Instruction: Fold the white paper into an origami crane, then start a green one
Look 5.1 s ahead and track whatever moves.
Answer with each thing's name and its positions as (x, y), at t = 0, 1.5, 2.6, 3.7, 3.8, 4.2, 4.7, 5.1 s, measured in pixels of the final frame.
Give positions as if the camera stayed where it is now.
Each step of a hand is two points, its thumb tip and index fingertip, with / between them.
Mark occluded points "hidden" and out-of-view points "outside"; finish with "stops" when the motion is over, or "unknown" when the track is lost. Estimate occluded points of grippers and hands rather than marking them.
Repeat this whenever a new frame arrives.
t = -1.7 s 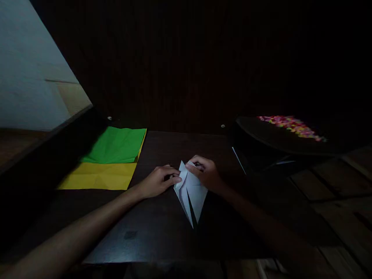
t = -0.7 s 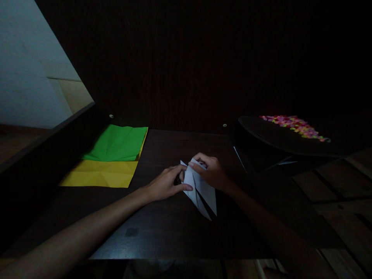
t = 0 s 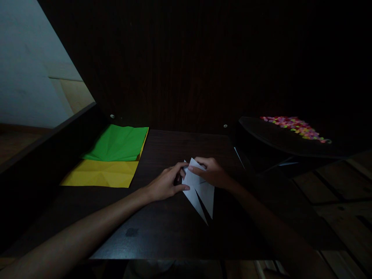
white folded origami paper: (199, 188) (190, 191) (188, 180) (177, 176) (175, 175) (175, 176) (175, 177) (175, 174)
left hand: (190, 190)/(191, 167) (186, 185)/(176, 185) (181, 175)/(180, 162) (174, 166)/(169, 155) (173, 167)/(169, 152) (174, 168)/(170, 160) (171, 183)/(180, 170) (174, 183)/(180, 164)
right hand: (189, 167)/(193, 172) (187, 169)/(184, 173) (190, 171)/(191, 170) (187, 167)/(182, 166) (187, 168)/(182, 166) (184, 172)/(181, 170) (181, 177)/(176, 171) (181, 177)/(177, 169)

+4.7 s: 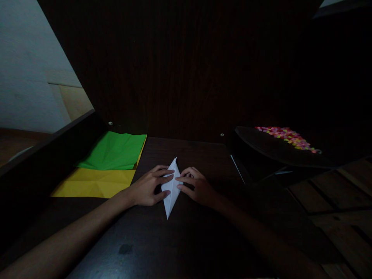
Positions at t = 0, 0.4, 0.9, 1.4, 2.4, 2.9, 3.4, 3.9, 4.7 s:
white folded origami paper: (173, 188) (173, 184) (171, 174) (176, 182) (173, 186) (173, 189) (175, 189) (176, 187) (179, 193)
left hand: (168, 194)/(178, 180) (172, 193)/(178, 173) (173, 190)/(159, 150) (170, 181)/(172, 168) (170, 181)/(174, 182) (172, 185)/(175, 183) (177, 204)/(176, 183) (178, 206)/(178, 182) (182, 215)/(185, 178)
right hand: (179, 187)/(174, 181) (178, 187)/(174, 179) (182, 179)/(185, 164) (182, 182)/(181, 170) (182, 186)/(182, 176) (180, 186)/(180, 174) (182, 184)/(181, 176) (182, 182)/(182, 176) (184, 177)/(182, 170)

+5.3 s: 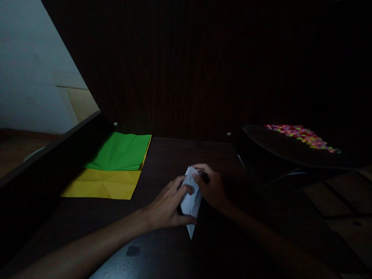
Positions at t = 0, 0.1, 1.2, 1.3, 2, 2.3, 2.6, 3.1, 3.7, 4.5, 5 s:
white folded origami paper: (192, 198) (191, 198) (190, 196) (191, 196) (191, 197) (191, 196) (191, 196) (192, 197) (177, 208) (176, 213) (172, 214)
left hand: (195, 224)/(193, 194) (195, 223)/(193, 196) (191, 217)/(200, 194) (191, 216)/(200, 194) (191, 217)/(200, 192) (190, 218)/(200, 192) (190, 218)/(200, 193) (189, 219)/(203, 195) (191, 196)/(183, 184) (190, 194)/(189, 196) (189, 195)/(190, 199)
right hand: (194, 173)/(191, 169) (195, 172)/(192, 169) (196, 172)/(195, 176) (199, 171)/(196, 174) (197, 166)/(194, 172) (196, 167)/(193, 171) (195, 167)/(196, 173) (197, 166)/(199, 173) (187, 178)/(192, 184) (186, 183)/(188, 187) (186, 184)/(188, 187)

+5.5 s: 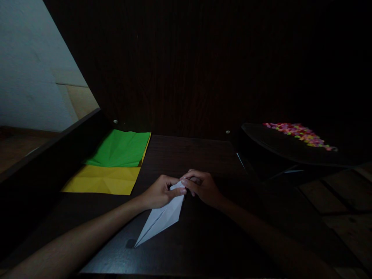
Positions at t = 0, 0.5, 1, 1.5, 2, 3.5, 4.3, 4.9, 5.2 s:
white folded origami paper: (166, 211) (166, 212) (178, 207) (176, 195) (178, 196) (177, 198) stops
left hand: (190, 192)/(188, 198) (189, 193)/(184, 200) (188, 206)/(188, 184) (183, 187)/(182, 178) (185, 190)/(186, 184) (185, 185)/(186, 187) (182, 175)/(179, 178) (179, 174)/(178, 182) (179, 173)/(178, 179)
right hand: (182, 181)/(181, 183) (182, 182)/(182, 187) (188, 174)/(190, 179) (183, 188)/(186, 189) (183, 189)/(183, 191) (181, 191)/(185, 194) (181, 187)/(187, 191) (179, 188)/(187, 193) (178, 189)/(188, 193)

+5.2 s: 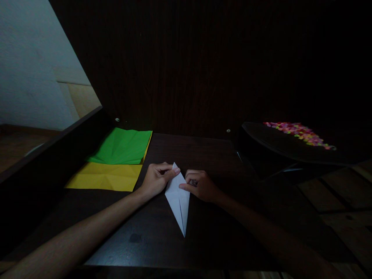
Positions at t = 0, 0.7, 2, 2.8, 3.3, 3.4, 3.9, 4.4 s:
white folded origami paper: (178, 196) (187, 190) (195, 203) (194, 207) (194, 202) stops
left hand: (181, 170)/(180, 176) (181, 167)/(178, 171) (185, 177)/(183, 180) (188, 178)/(187, 180) (185, 174)/(185, 174) (184, 172)/(183, 171) stops
right hand: (180, 186)/(189, 190) (186, 174)/(185, 176) (186, 173)/(188, 181) (185, 176)/(186, 180) stops

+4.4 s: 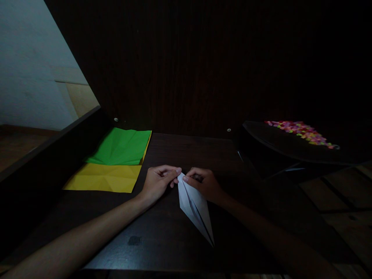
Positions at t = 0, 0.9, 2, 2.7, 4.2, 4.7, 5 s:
white folded origami paper: (194, 204) (192, 200) (192, 200) (193, 199) (191, 195) stops
left hand: (183, 171)/(182, 173) (183, 173)/(183, 176) (182, 173)/(181, 182) (183, 172)/(182, 174) (185, 178)/(184, 180) stops

